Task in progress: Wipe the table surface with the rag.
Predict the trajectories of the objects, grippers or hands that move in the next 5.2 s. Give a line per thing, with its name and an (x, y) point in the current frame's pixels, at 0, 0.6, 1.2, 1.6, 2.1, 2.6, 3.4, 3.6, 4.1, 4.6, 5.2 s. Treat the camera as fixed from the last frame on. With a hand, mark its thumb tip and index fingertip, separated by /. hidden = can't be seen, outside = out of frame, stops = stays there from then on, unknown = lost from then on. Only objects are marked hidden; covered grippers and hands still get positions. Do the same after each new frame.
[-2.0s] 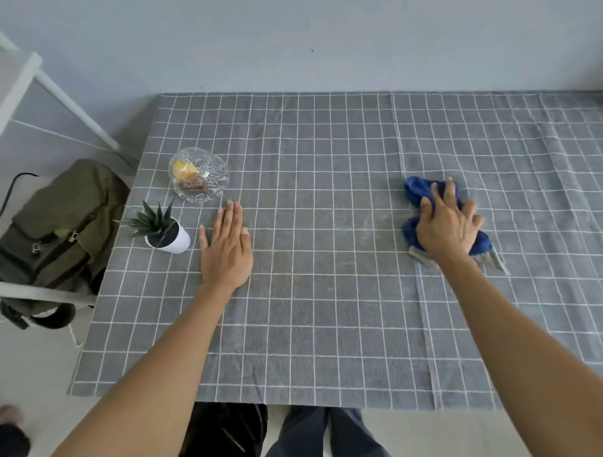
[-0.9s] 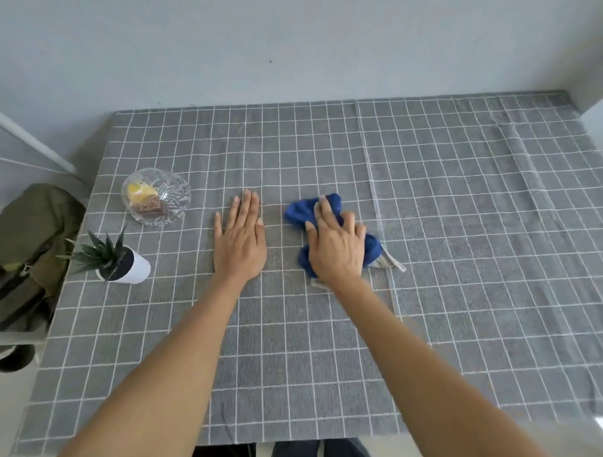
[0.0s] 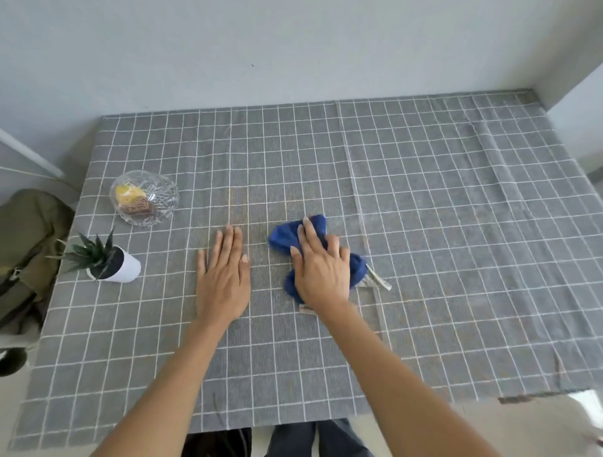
blue rag: (316, 258) (438, 250) (383, 290) (449, 281) (267, 266) (333, 251) (266, 279) (271, 277) (390, 244) (298, 315) (409, 304)
left hand: (243, 256)/(233, 227) (239, 257)/(230, 228) (241, 291)/(233, 260) (228, 283)/(220, 252) (213, 272)/(206, 243) (210, 272)/(203, 242) (211, 274)/(203, 243) (211, 272)/(202, 243) (210, 273)/(202, 242) (236, 300)/(228, 268) (235, 299)/(226, 267)
right hand: (296, 245)/(304, 223) (427, 232)/(434, 220) (367, 276)/(374, 250) (438, 259)/(446, 239) (248, 261)/(257, 240) (313, 237)/(319, 216) (248, 270)/(254, 257) (253, 274)/(259, 263) (371, 226)/(377, 209) (278, 307)/(284, 289) (390, 289)/(397, 266)

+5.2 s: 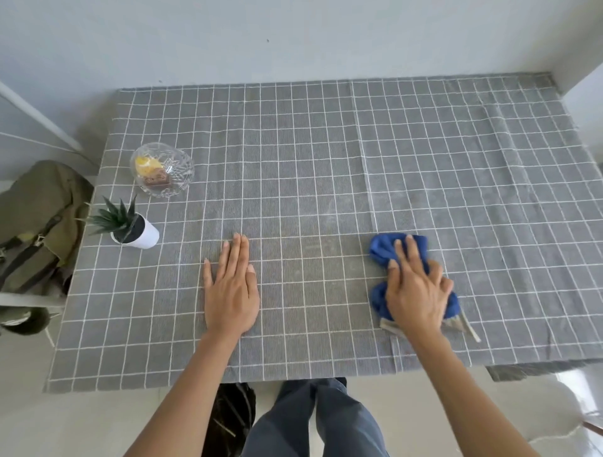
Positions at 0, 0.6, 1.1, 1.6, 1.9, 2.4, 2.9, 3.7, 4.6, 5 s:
blue rag: (412, 278) (381, 308) (444, 298) (413, 230) (495, 224) (482, 257) (365, 243) (406, 231) (386, 263) (389, 262)
left hand: (247, 268)/(240, 238) (308, 263)/(301, 234) (307, 262)/(300, 232) (324, 227)/(316, 200) (324, 227)/(316, 199) (324, 227)/(315, 199) (278, 237)/(269, 211) (255, 249)/(242, 223) (331, 254)/(321, 226) (363, 228)/(349, 211)
right hand: (394, 263)/(402, 242) (362, 298)/(365, 278) (427, 276)/(426, 259) (399, 214)/(400, 196) (483, 205)/(487, 193) (468, 237)/(472, 218) (350, 228)/(351, 213) (386, 216)/(401, 197) (394, 238)/(401, 223) (402, 232)/(402, 218)

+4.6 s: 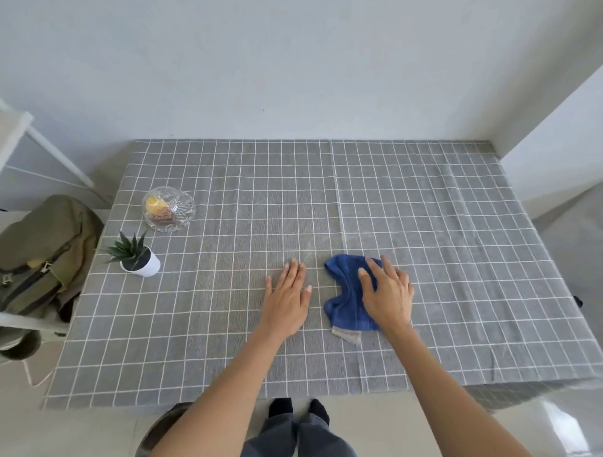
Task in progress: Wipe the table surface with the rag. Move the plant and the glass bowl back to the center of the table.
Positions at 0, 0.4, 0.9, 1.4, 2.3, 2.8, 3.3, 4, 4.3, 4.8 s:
blue rag: (355, 293) (357, 293) (362, 296) (364, 296) (512, 294) (492, 303) (484, 302) (482, 302) (484, 281) (484, 281)
left hand: (308, 284)/(301, 260) (336, 262)/(326, 248) (349, 263)/(343, 258) (343, 260)/(344, 252) (493, 272)/(495, 265) (472, 269)/(469, 263) (485, 292)/(465, 265) (478, 284)/(456, 256) (421, 255)/(397, 233) (275, 266)/(246, 246)
right hand: (362, 272)/(368, 260) (369, 267)/(370, 255) (378, 273)/(379, 258) (389, 269)/(385, 265) (554, 277)/(552, 275) (514, 270)/(510, 270) (506, 286)/(502, 265) (504, 278)/(504, 256) (481, 244)/(480, 224) (350, 229)/(348, 204)

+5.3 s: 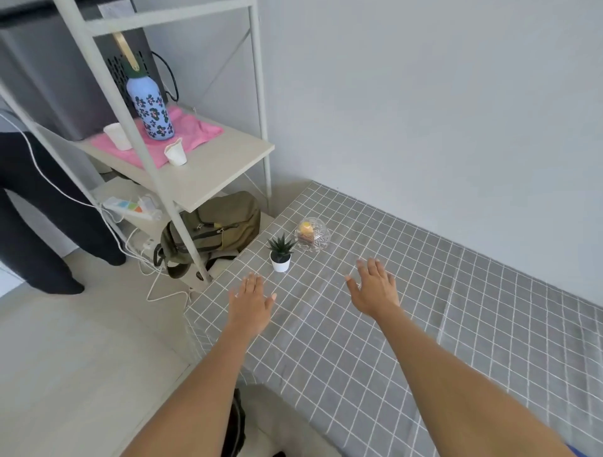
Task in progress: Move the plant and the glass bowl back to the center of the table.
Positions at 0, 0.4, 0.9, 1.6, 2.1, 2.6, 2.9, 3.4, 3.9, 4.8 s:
small succulent in white pot: (280, 255) (280, 255) (280, 255) (276, 258) (280, 262) (342, 258) (392, 255) (427, 254) stops
cut glass bowl with snacks: (312, 234) (312, 234) (312, 234) (311, 237) (337, 261) (405, 283) (451, 284) (473, 284) stops
left hand: (272, 291)/(259, 273) (271, 281)/(256, 262) (293, 266)/(277, 255) (289, 264)/(278, 256) (294, 272)/(280, 262) (352, 274)/(343, 260) (400, 272)/(391, 258) (435, 270)/(428, 255) (439, 272)/(429, 255) (431, 274)/(421, 252)
right hand: (349, 275)/(360, 257) (322, 260)/(338, 234) (305, 248)/(326, 216) (300, 250)/(319, 221) (323, 270)/(346, 245) (387, 287)/(421, 271) (431, 286)/(471, 274) (453, 285)/(494, 275) (454, 283)/(497, 276) (456, 286)/(504, 275)

